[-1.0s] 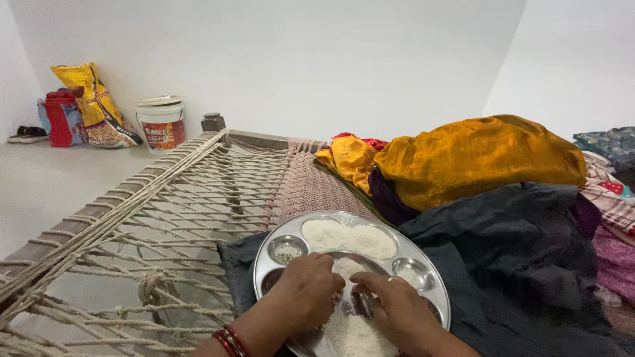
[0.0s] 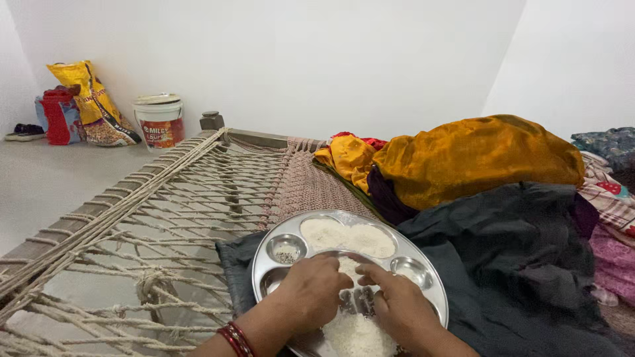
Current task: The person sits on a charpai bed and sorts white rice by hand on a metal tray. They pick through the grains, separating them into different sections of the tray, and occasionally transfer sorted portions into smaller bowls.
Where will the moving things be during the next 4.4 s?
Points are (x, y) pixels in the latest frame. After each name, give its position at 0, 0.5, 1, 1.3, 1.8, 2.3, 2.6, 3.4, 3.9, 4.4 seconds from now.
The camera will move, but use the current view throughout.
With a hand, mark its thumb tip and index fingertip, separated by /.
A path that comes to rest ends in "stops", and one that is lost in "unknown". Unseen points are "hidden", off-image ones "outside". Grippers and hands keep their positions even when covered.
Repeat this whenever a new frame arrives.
left hand: (336, 301)/(346, 293) (341, 285)/(342, 286) (345, 305)/(336, 294) (337, 290)/(335, 290) (344, 302)/(336, 288) (298, 253)/(286, 247) (337, 290)/(339, 275) (348, 302)/(344, 294) (350, 295)/(348, 295) (335, 277)/(332, 270)
right hand: (380, 297)/(358, 265) (379, 294)/(359, 270) (378, 290)/(363, 265) (382, 285)/(367, 270) (376, 288)/(362, 271) (379, 294)/(365, 274) (382, 285)/(368, 268) (380, 286)/(366, 271) (381, 283)/(369, 268) (373, 289)/(362, 270)

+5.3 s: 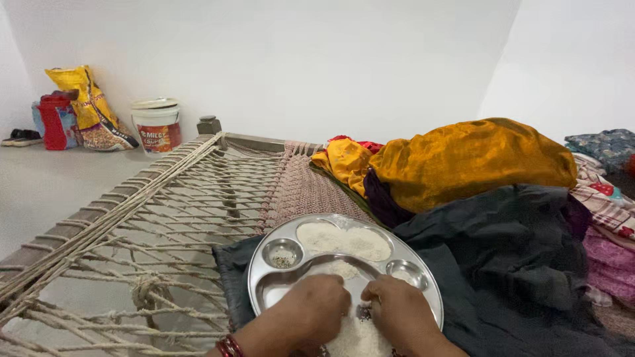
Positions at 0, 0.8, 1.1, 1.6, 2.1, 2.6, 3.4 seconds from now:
left hand: (330, 313)/(335, 312) (319, 277)/(330, 267) (314, 281)/(324, 271) (320, 299)/(325, 293) (324, 288)/(325, 291) (327, 301)/(344, 294) (312, 281)/(315, 277)
right hand: (376, 297)/(367, 298) (377, 301)/(352, 270) (382, 300)/(358, 260) (382, 302)/(358, 268) (376, 307)/(354, 272) (375, 303)/(358, 273) (376, 304)/(359, 288)

